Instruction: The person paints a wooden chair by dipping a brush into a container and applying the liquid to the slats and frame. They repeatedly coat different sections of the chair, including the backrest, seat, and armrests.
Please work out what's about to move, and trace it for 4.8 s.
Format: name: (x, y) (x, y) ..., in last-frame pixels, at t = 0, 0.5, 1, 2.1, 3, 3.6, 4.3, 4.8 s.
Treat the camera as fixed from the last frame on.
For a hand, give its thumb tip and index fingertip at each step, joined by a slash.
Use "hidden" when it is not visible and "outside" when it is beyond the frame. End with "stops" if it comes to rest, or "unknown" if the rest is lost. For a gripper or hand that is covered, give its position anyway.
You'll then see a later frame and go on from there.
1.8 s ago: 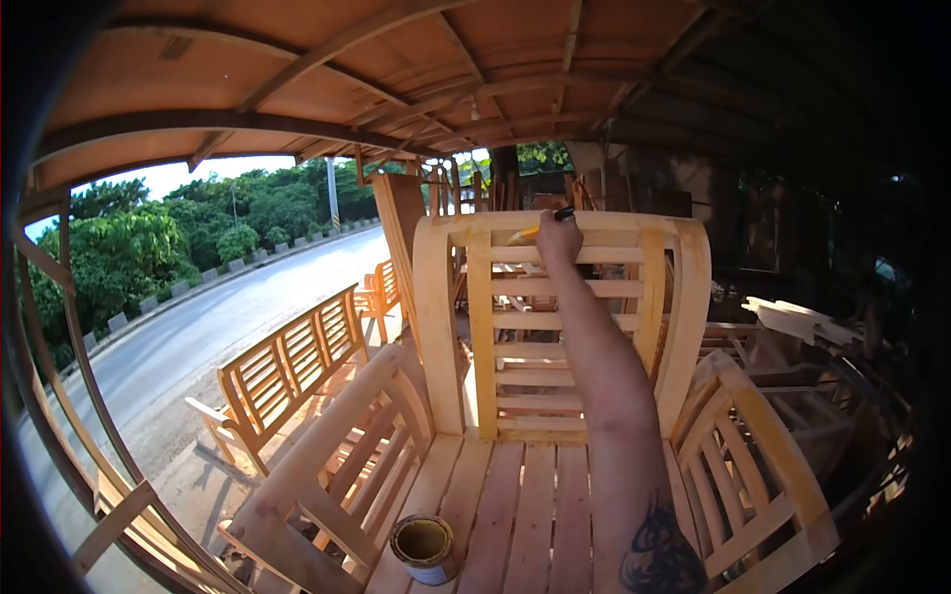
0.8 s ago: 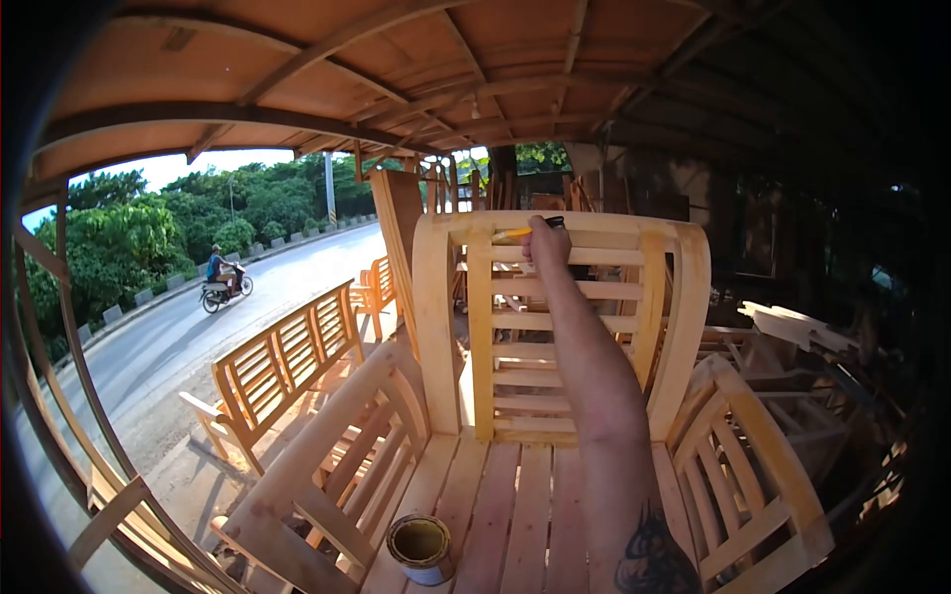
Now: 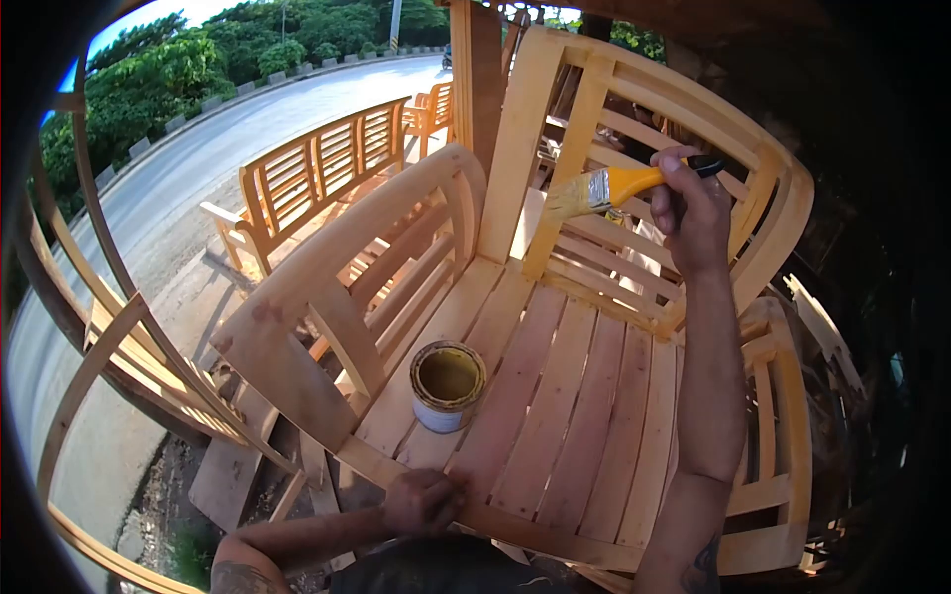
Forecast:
yellow-handled paintbrush: (627, 183) (462, 362) (462, 370) (475, 353) (678, 244) (680, 88) (653, 72) (652, 74)
left hand: (458, 502)/(457, 492) (457, 495)/(455, 485) (433, 467)/(395, 421) (461, 422)/(396, 341) stops
right hand: (667, 156)/(657, 159) (463, 348)/(473, 344) (464, 358)/(472, 352) (504, 359)/(500, 348) (710, 236)/(709, 234) (693, 100)/(695, 92) (669, 85)/(670, 74) (668, 83)/(668, 71)

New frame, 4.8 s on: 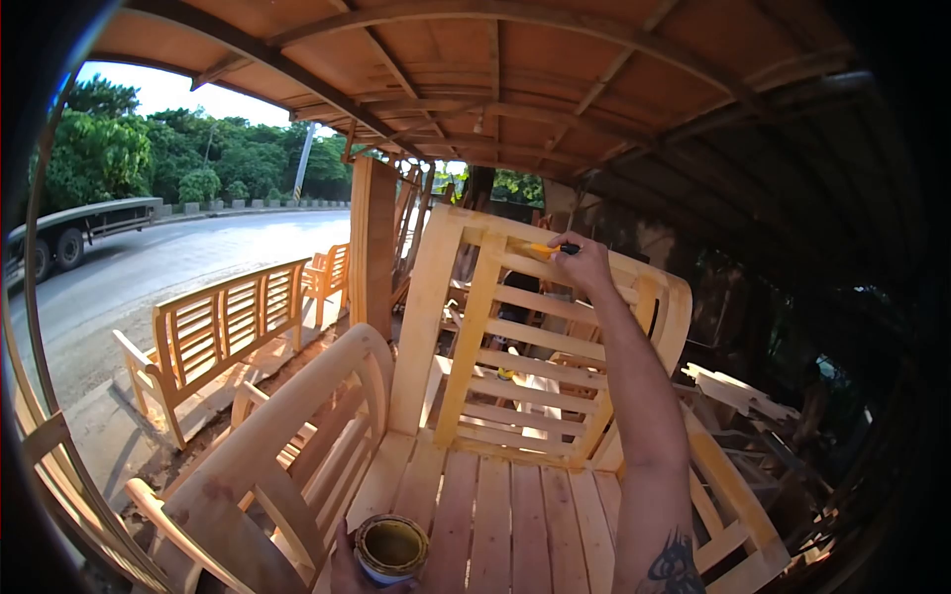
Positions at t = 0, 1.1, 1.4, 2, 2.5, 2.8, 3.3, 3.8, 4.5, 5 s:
yellow-handled paintbrush: (541, 249) (526, 243) (520, 245) (548, 235) (545, 242) (562, 248) (562, 257) (576, 258) (587, 255) (629, 279)
right hand: (554, 255)/(554, 244) (535, 251)/(535, 241) (531, 252)/(530, 242) (543, 245)/(545, 234) (556, 249)/(562, 237) (569, 256)/(574, 244) (567, 261)/(571, 249) (587, 264)/(590, 252) (600, 245)/(602, 257) (644, 273)/(638, 285)

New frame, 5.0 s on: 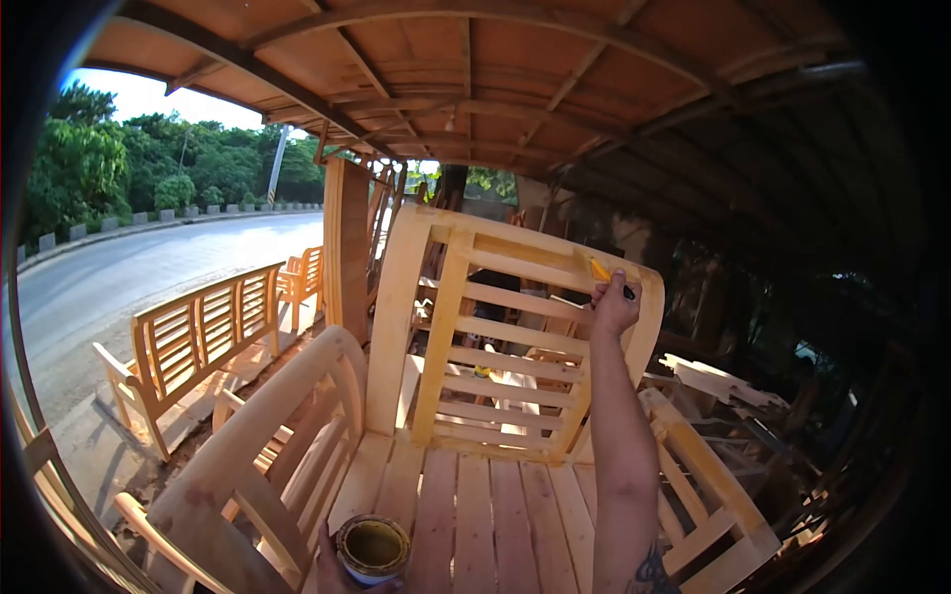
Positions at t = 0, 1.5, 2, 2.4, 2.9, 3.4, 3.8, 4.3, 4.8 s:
yellow-handled paintbrush: (599, 272) (622, 260) (619, 268) (595, 255) (571, 256) (574, 266) (584, 266) (593, 257) (594, 260)
right hand: (614, 265)/(608, 278) (626, 254)/(633, 259) (621, 261)/(628, 265) (599, 249)/(604, 255) (578, 246)/(586, 250) (564, 258)/(575, 260) (575, 258)/(582, 259) (588, 249)/(595, 253) (603, 256)/(605, 263)

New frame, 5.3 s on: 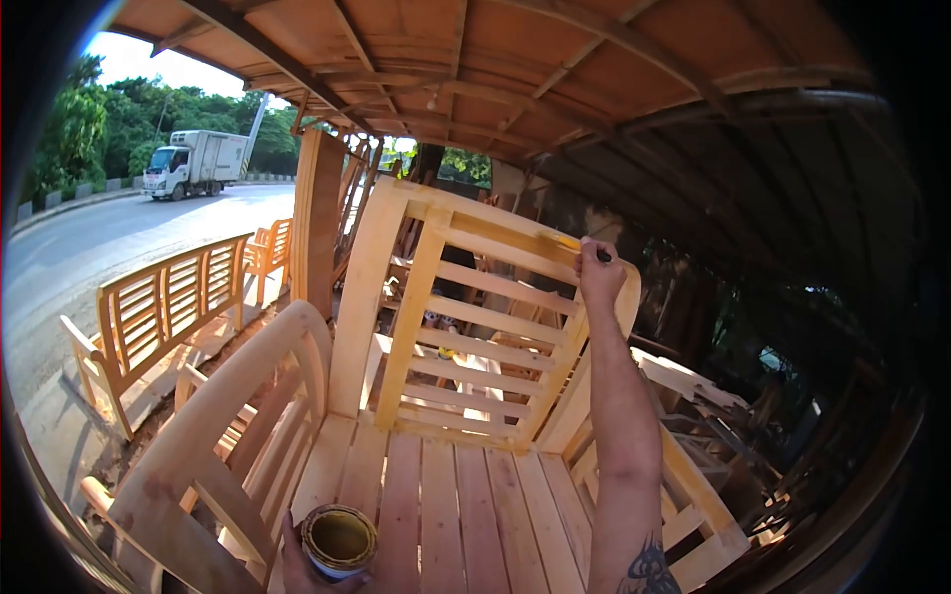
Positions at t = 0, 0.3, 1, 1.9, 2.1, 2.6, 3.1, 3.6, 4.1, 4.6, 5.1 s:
yellow-handled paintbrush: (575, 245) (568, 251) (494, 232) (556, 486) (580, 542) (573, 589) outside outside (578, 593) (477, 549) (453, 555)
open paint can: (339, 544) (339, 544) (338, 546) (338, 544) (337, 544) (344, 549) (353, 555) (327, 540) (343, 550) (408, 571) (410, 567)
left hand: (364, 576)/(289, 513) (363, 575)/(289, 514) (363, 576)/(288, 514) (359, 574)/(289, 516) (353, 571)/(290, 517) (363, 574)/(297, 520) (366, 578)/(323, 529) (333, 559)/(312, 523) (367, 577)/(332, 531) outside/(390, 543) outside/(389, 540)
right hand: (588, 242)/(589, 248) (573, 247)/(573, 253) (498, 224)/(507, 229) (582, 486)/(577, 486) (612, 542)/(606, 543) (601, 589)/(593, 590) outside outside (613, 592)/(607, 589) (509, 540)/(511, 529) (464, 538)/(472, 530)

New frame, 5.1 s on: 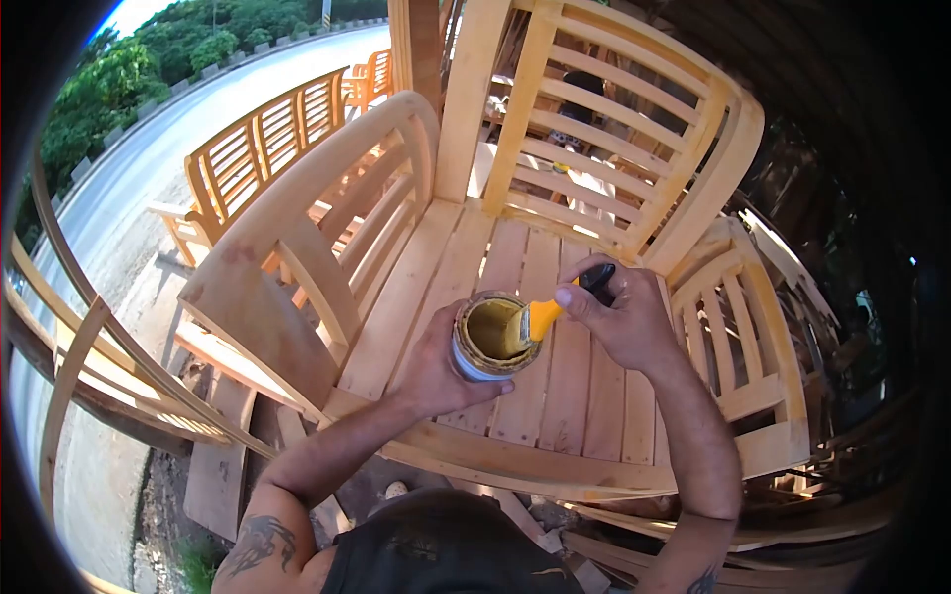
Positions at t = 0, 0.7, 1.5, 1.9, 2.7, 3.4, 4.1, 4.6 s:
yellow-handled paintbrush: (542, 315) (599, 297) (658, 261) (775, 179) (701, 54) (698, 51) (707, 40) (716, 48)
open paint can: (493, 337) (504, 334) (511, 326) (500, 329) hidden hidden hidden hidden
left hand: (508, 389)/(477, 304) (512, 382)/(485, 300) (522, 371)/(494, 293) (521, 375)/(492, 300) unknown
right hand: (558, 292)/(568, 290) (627, 277)/(630, 274) (698, 272)/(695, 256) (794, 188)/(797, 186) (699, 40)/(717, 38) (691, 43)/(707, 32) (702, 35)/(721, 34) (707, 40)/(724, 37)

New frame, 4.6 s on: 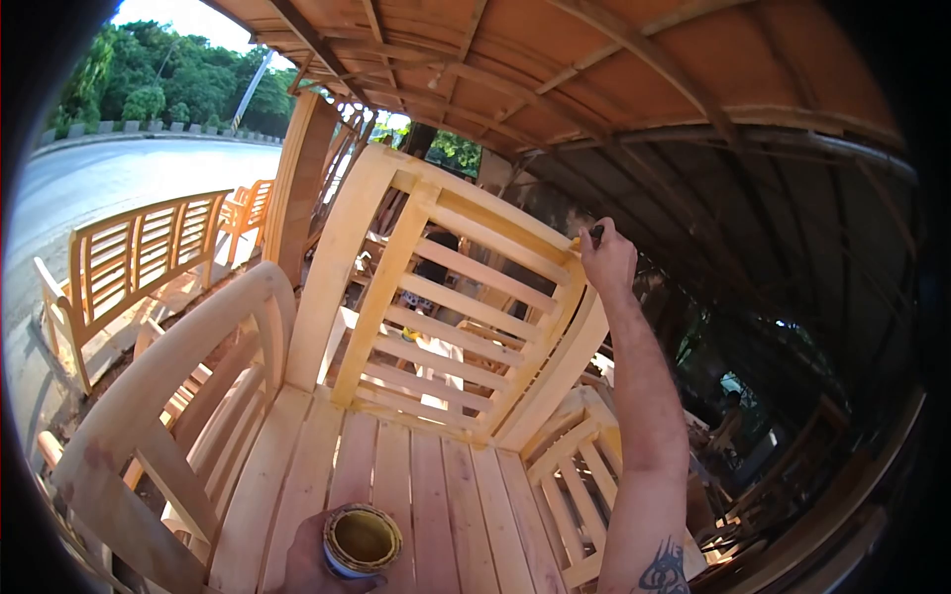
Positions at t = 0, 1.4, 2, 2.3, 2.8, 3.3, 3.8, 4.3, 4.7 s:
yellow-handled paintbrush: (585, 239) (548, 234) (568, 238) (556, 229) (527, 210) (476, 205) (481, 187) (475, 195) (470, 201)
right hand: (578, 232)/(596, 226) (566, 214)/(574, 213) (565, 225)/(580, 217) (577, 216)/(579, 222) (525, 210)/(538, 200) (499, 180)/(514, 189) (499, 166)/(513, 171) (549, 203)/(563, 196) (479, 180)/(488, 176)

